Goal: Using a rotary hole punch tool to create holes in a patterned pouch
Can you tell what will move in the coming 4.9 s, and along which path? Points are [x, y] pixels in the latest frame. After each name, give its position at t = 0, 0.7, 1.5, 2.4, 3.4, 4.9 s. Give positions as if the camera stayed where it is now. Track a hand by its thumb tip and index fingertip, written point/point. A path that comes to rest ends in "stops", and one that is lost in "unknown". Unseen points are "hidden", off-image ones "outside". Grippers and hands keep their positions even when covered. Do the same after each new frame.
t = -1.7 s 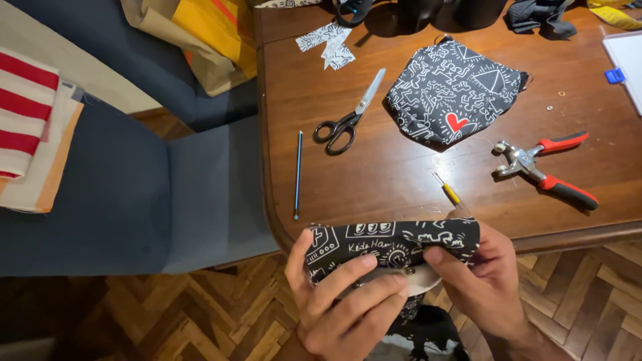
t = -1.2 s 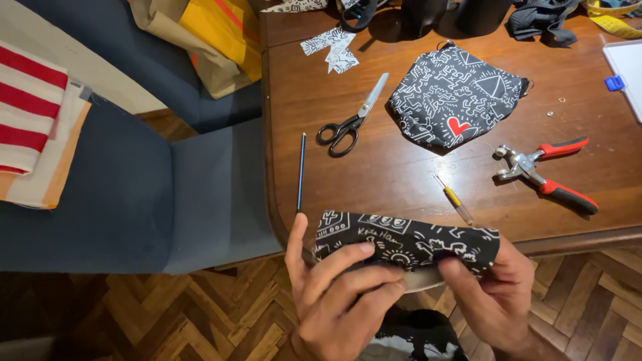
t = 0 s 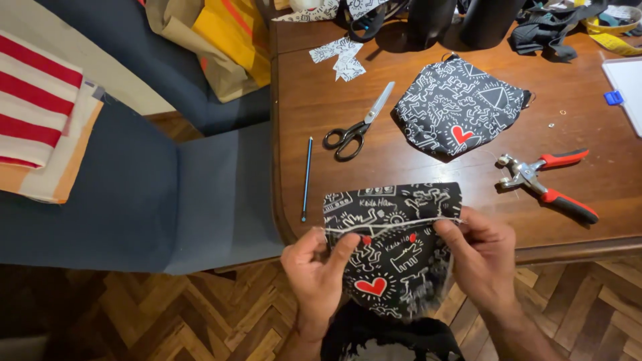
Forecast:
black patterned fabric pouch with red snaps: [393, 247] [389, 244] [392, 252] [393, 246] [395, 243] [379, 245]
left hand: [355, 237]/[324, 268] [341, 238]/[339, 225] [362, 245]/[370, 233] [375, 251]/[367, 231] [354, 260]/[320, 230] [350, 246]/[338, 220]
right hand: [440, 220]/[433, 219] [449, 214]/[442, 237] [412, 228]/[442, 201] [408, 234]/[453, 217] [402, 255]/[404, 242] [413, 213]/[427, 198]

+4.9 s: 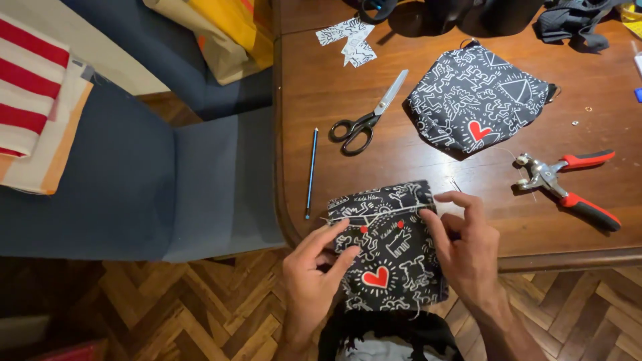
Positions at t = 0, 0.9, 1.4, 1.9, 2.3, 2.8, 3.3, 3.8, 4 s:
black patterned fabric pouch with red snaps: [387, 247] [395, 233] [395, 233] [389, 233] [389, 230] [392, 233] [392, 235] [401, 227] [408, 232]
left hand: [357, 248]/[345, 220] [407, 258]/[401, 207] [395, 248]/[382, 200] [371, 246]/[351, 202] [352, 240]/[324, 204] [374, 238]/[372, 206] [377, 244]/[374, 200] [377, 247]/[363, 246] [380, 245]/[377, 227]
right hand: [424, 213]/[440, 198] [448, 239]/[456, 205] [431, 243]/[432, 218] [421, 242]/[421, 206] [422, 239]/[420, 204] [421, 239]/[422, 204] [412, 225]/[435, 169] [437, 241]/[479, 161] [423, 238]/[454, 178]

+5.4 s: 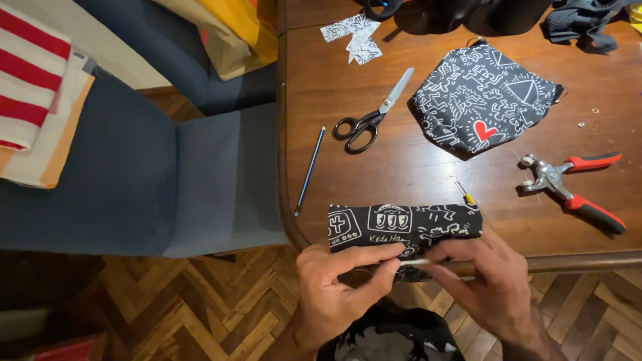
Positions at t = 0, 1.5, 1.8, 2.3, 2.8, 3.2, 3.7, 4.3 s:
black patterned fabric pouch with red snaps: [403, 235] [425, 271] [434, 282] [439, 283] [430, 307] [404, 283] [414, 278] [441, 263]
left hand: [397, 256]/[402, 247] [426, 294]/[420, 300] [436, 302]/[439, 315] [440, 298]/[433, 314] [346, 337]/[410, 333] outside [287, 295]/[329, 282] [396, 290]/[392, 277]
right hand: [424, 265]/[432, 255] [437, 293]/[453, 300] [442, 294]/[472, 316] [453, 283]/[519, 286] [546, 337]/[501, 311] [477, 325]/[456, 315] [471, 312]/[457, 312] [442, 297]/[437, 268]

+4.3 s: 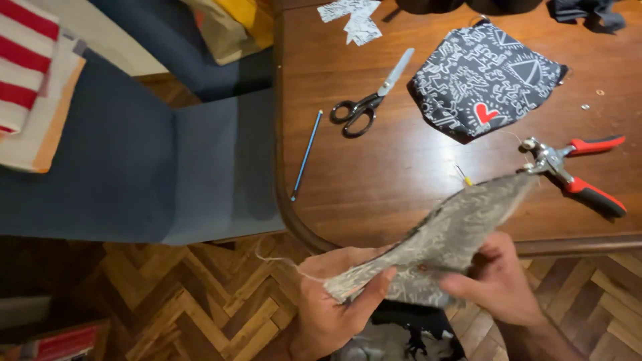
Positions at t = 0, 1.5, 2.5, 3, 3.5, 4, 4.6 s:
black patterned fabric pouch with red snaps: [436, 246] [364, 190] [403, 253] [361, 246] [369, 187] [386, 179] [430, 213]
red-handled punch pliers: [566, 167] [519, 275] [515, 262] [506, 263] [550, 301] [518, 283] [489, 266]
left hand: [390, 272]/[387, 260] [361, 237]/[342, 213] [368, 269]/[374, 244] [359, 257]/[346, 235] [352, 223]/[340, 199] [363, 203]/[364, 190] [397, 249]/[391, 223]
right hand: [438, 280]/[432, 252] [486, 283]/[504, 220] [465, 269]/[517, 225] [460, 279]/[511, 229] [550, 304]/[528, 309] outside/[436, 356] [471, 282]/[478, 220]

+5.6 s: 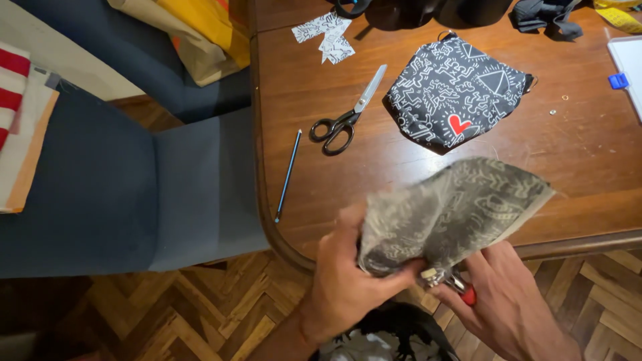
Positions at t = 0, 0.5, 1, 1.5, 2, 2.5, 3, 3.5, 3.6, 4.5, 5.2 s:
black patterned fabric pouch with red snaps: [446, 216] [446, 216] [483, 242] [508, 343] [526, 342] [512, 277] [501, 288] [521, 270] [509, 266] [404, 203] [385, 207]
red-handled punch pliers: [453, 283] [453, 289] [464, 303] [478, 287] [487, 280] [480, 283] [474, 285] [468, 287] [467, 297] [503, 262] [548, 166]
left hand: [424, 271]/[382, 203] [420, 278]/[392, 199] [436, 300]/[401, 191] outside/[453, 264] outside/[478, 260] [492, 309]/[438, 234] [463, 312]/[424, 220] [461, 318]/[441, 266] [453, 296]/[439, 275] [396, 235]/[379, 210] [362, 218]/[356, 194]
right hand: [431, 290]/[444, 247] [430, 300]/[451, 261] [444, 333]/[465, 300] [478, 264]/[485, 254] [491, 242]/[493, 242] [452, 219]/[507, 247] [471, 207]/[493, 247] [466, 225]/[492, 255] [473, 234]/[497, 250] [481, 267]/[494, 208] [511, 191]/[541, 145]

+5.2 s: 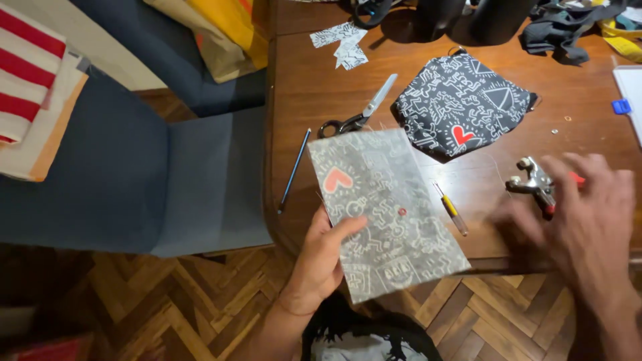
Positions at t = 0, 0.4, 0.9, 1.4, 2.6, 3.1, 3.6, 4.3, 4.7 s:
black patterned fabric pouch with red snaps: [386, 213] [438, 215] [410, 249] [399, 240] [396, 234] [403, 240] [403, 239] [371, 216] [375, 227]
left hand: [363, 220]/[360, 198] [347, 276]/[348, 227] [419, 263]/[407, 227] [404, 242]/[400, 225] [411, 296]/[418, 285] [386, 285]/[402, 286] [401, 260]/[387, 255] [336, 213]/[295, 178] [324, 207]/[308, 193]
right hand: [511, 209]/[543, 166] [446, 233]/[478, 244] [426, 235]/[417, 244] [410, 247]/[406, 241] [419, 220]/[433, 247] [427, 250]/[436, 268] [422, 297]/[408, 239] [442, 198]/[418, 184] [450, 197]/[476, 189]

